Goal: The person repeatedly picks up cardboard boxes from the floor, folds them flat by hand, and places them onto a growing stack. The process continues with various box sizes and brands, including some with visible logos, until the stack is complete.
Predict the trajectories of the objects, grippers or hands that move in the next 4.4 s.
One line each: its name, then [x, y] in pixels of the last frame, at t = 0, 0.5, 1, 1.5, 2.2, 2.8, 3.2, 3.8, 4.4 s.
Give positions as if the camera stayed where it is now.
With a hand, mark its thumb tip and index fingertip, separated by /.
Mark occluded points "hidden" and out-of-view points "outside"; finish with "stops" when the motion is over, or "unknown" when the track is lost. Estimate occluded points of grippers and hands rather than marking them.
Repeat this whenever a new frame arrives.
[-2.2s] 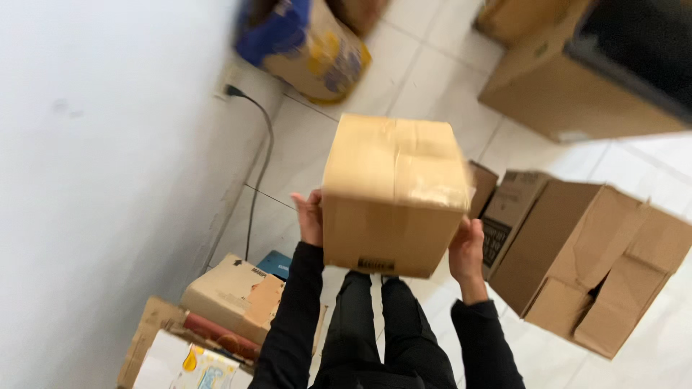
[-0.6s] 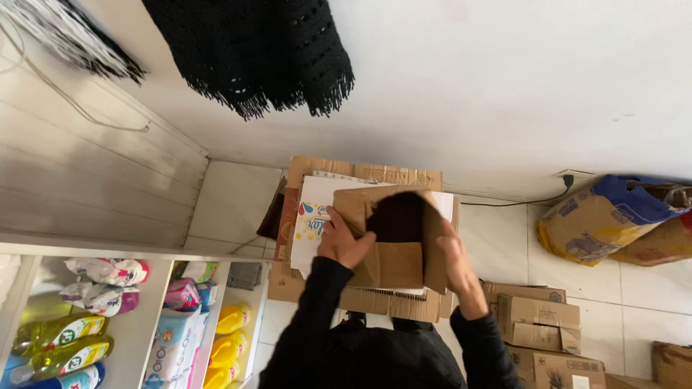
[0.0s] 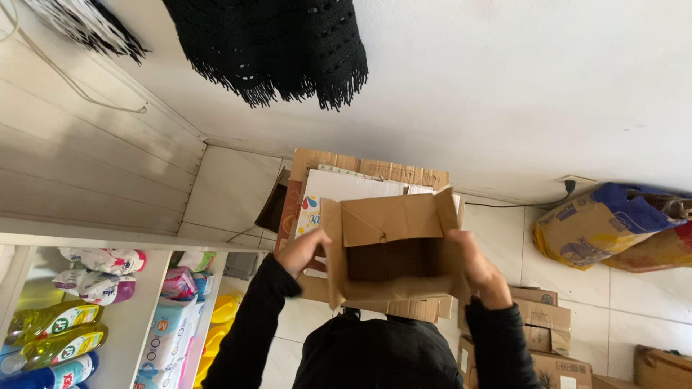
small brown Zuru box: [394, 249] [430, 184] [406, 229] [396, 222] [391, 215] [429, 199] [362, 230] [380, 233] [377, 228]
left hand: [326, 238]/[327, 244] [295, 239]/[329, 190] [351, 225]/[346, 188] [365, 221]/[340, 191] [390, 213]/[338, 176] [383, 269]/[391, 245] [424, 278]/[408, 251] [369, 267]/[368, 245] [377, 271]/[373, 243]
right hand: [457, 236]/[448, 242] [537, 238]/[490, 211] [477, 210]/[467, 214] [390, 243]/[455, 209] [416, 248]/[434, 210] [473, 236]/[467, 226] [451, 222]/[425, 227] [434, 254]/[453, 244] [404, 272]/[419, 252]

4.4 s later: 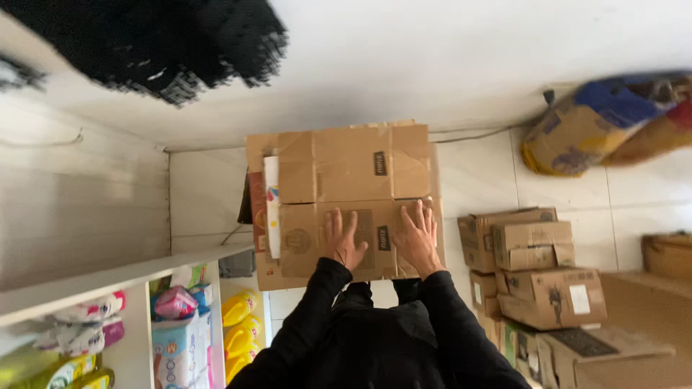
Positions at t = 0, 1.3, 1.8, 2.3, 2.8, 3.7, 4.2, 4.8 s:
small brown Zuru box: [355, 200] hidden hidden [358, 186] stops
plain brown cardboard box: hidden outside outside outside [684, 376] [408, 223] [397, 195] [408, 151]
left hand: [365, 244]/[354, 217] outside outside/[610, 349] [669, 351]/[666, 365] [618, 348]/[606, 294] [416, 233]/[355, 213] [350, 229]/[335, 221] [277, 192]/[314, 180]
right hand: [393, 236]/[404, 211] outside outside outside outside/[659, 387] [426, 244]/[452, 196] [461, 188]/[448, 178] [496, 185]/[502, 168]

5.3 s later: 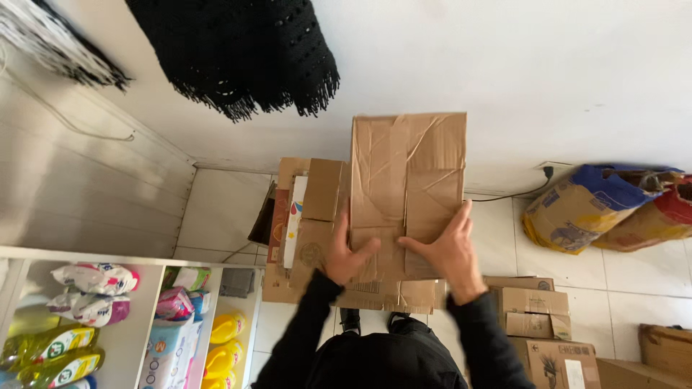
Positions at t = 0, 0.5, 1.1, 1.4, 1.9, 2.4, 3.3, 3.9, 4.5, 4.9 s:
plain brown cardboard box: [408, 197] [377, 201] [383, 208] [388, 203] [428, 199] [364, 224] [325, 196] stops
left hand: [376, 239]/[349, 201] [385, 227]/[326, 202] [335, 236]/[326, 215] [325, 215]/[310, 231] [347, 269]/[362, 247] [313, 278]/[329, 269] outside/[523, 379] outside outside outside
right hand: [401, 240]/[454, 206] [393, 257]/[432, 214] [442, 251]/[443, 238] [447, 250]/[452, 238] [439, 257]/[433, 241] [418, 283]/[406, 291] outside/[531, 387] outside outside outside

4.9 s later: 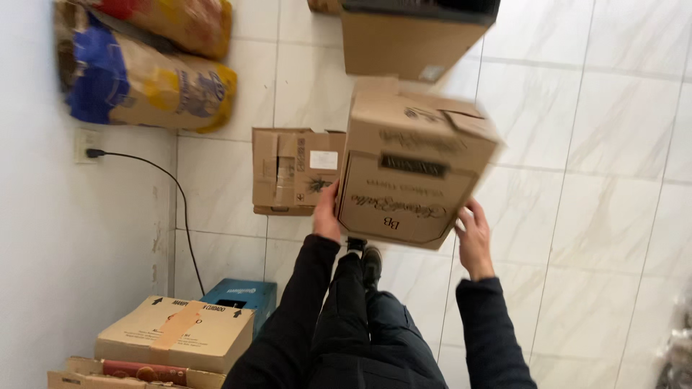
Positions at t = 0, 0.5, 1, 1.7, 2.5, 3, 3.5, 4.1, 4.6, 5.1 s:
Viñas de Balbo wine box: [411, 168] [381, 236] [243, 315] outside outside outside outside outside outside outside
left hand: [324, 190]/[339, 186] [284, 268]/[291, 236] outside/[158, 377] outside outside outside outside outside outside outside
right hand: [463, 211]/[468, 202] [479, 247]/[456, 237] [310, 300]/[296, 275] outside outside outside/[53, 384] [26, 380]/[45, 365] outside outside outside

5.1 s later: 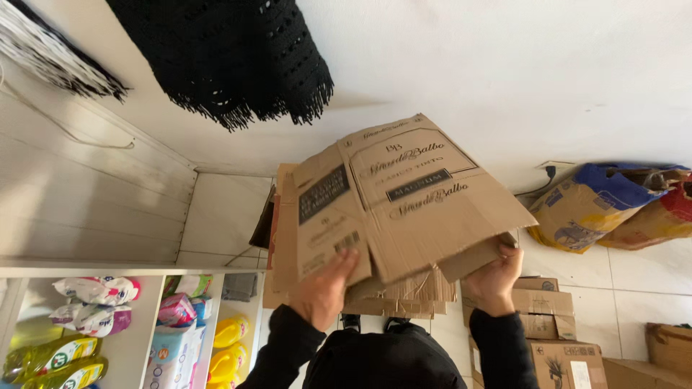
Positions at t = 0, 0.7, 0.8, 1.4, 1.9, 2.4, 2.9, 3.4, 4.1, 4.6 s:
plain brown cardboard box: [287, 243] [287, 243] [274, 257] [295, 232] [287, 209] [287, 209] [287, 209] hidden hidden hidden
Viñas de Balbo wine box: [400, 205] [368, 240] [378, 237] [421, 238] [383, 236] [377, 237] [368, 242] [368, 234] [374, 233] [374, 233]
left hand: [346, 277]/[353, 251] [343, 299]/[329, 282] [312, 296]/[289, 287] [285, 276]/[273, 258] [271, 260]/[271, 263] [287, 250]/[279, 246] [278, 245]/[278, 235] [370, 277]/[371, 261] outside outside
right hand: [500, 248]/[485, 236] [427, 270]/[434, 268] [433, 273]/[441, 271] [489, 263]/[493, 254] [463, 257]/[483, 253] [460, 246]/[472, 220] [450, 244]/[468, 231] [403, 270]/[412, 258] outside/[551, 388] outside

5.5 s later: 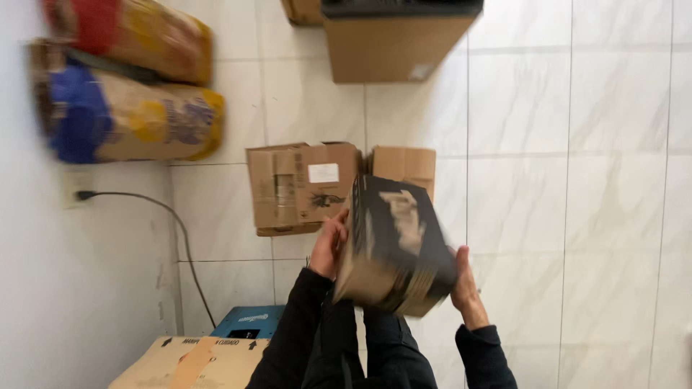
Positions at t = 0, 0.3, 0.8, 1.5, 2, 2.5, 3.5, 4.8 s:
black and brown Tatin box: [395, 244] [339, 295] outside outside outside outside outside outside
left hand: [328, 223]/[346, 228] [278, 312]/[268, 278] outside outside outside outside outside outside
right hand: [460, 245]/[433, 250] [376, 287]/[380, 240] outside/[196, 381] outside outside outside outside outside

